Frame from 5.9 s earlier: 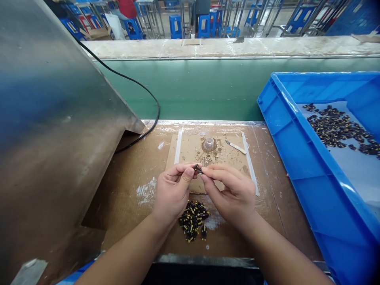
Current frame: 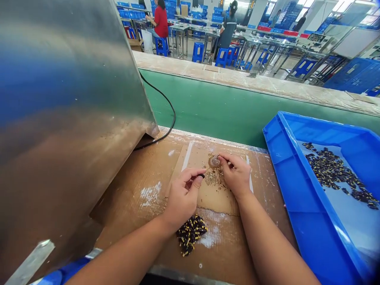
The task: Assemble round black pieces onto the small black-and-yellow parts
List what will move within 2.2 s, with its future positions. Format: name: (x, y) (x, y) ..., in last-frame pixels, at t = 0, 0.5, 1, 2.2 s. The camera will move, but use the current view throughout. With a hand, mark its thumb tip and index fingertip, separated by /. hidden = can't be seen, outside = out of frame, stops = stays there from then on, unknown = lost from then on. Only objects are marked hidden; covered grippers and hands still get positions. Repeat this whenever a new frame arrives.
small black-and-yellow part: (218, 158) (218, 155) (230, 157) (211, 184)
right hand: (221, 158)/(218, 155) (222, 156)/(219, 153) (234, 157)/(233, 156) (214, 192)/(213, 184)

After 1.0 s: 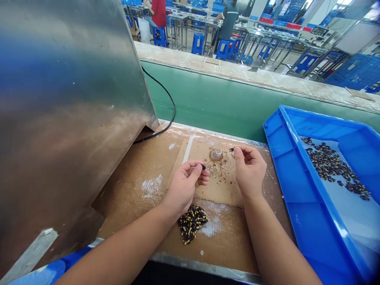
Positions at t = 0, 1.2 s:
small black-and-yellow part: (232, 150) (213, 176)
right hand: (236, 149)/(235, 149) (216, 183)/(215, 175)

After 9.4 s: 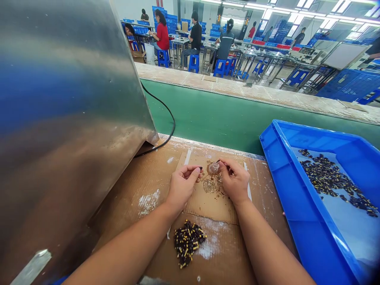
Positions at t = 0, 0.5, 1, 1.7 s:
round black piece: (201, 169) (201, 171) (208, 176) (211, 181)
small black-and-yellow part: (218, 162) (229, 166) (219, 183) (215, 187)
left hand: (201, 169)/(201, 169) (201, 172)/(201, 172) (209, 178)/(207, 176) (212, 182)/(212, 182)
right hand: (221, 164)/(218, 160) (233, 166)/(231, 165) (221, 188)/(220, 181) (217, 195)/(216, 190)

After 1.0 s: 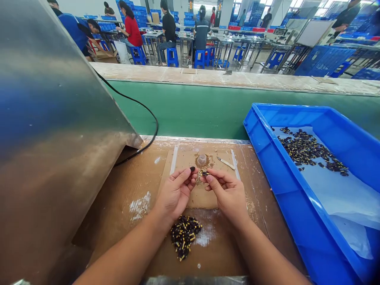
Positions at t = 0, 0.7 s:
right hand: (206, 177)/(206, 172) (204, 186)/(201, 180)

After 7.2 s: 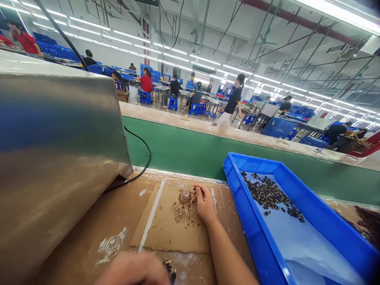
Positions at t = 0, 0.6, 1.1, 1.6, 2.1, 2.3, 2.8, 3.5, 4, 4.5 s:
small black-and-yellow part: (195, 188) (194, 189) (187, 191) (187, 189) (189, 188) (188, 193) (183, 215) (187, 214) (178, 212) (174, 214)
right hand: (197, 187)/(193, 186) (196, 188)/(195, 183) (190, 192)/(185, 190) (190, 190)/(186, 188) (192, 189)/(190, 187) (191, 192)/(189, 191) (184, 209)/(180, 213) (190, 208)/(188, 212) (180, 216)/(178, 211) (176, 221)/(174, 214)

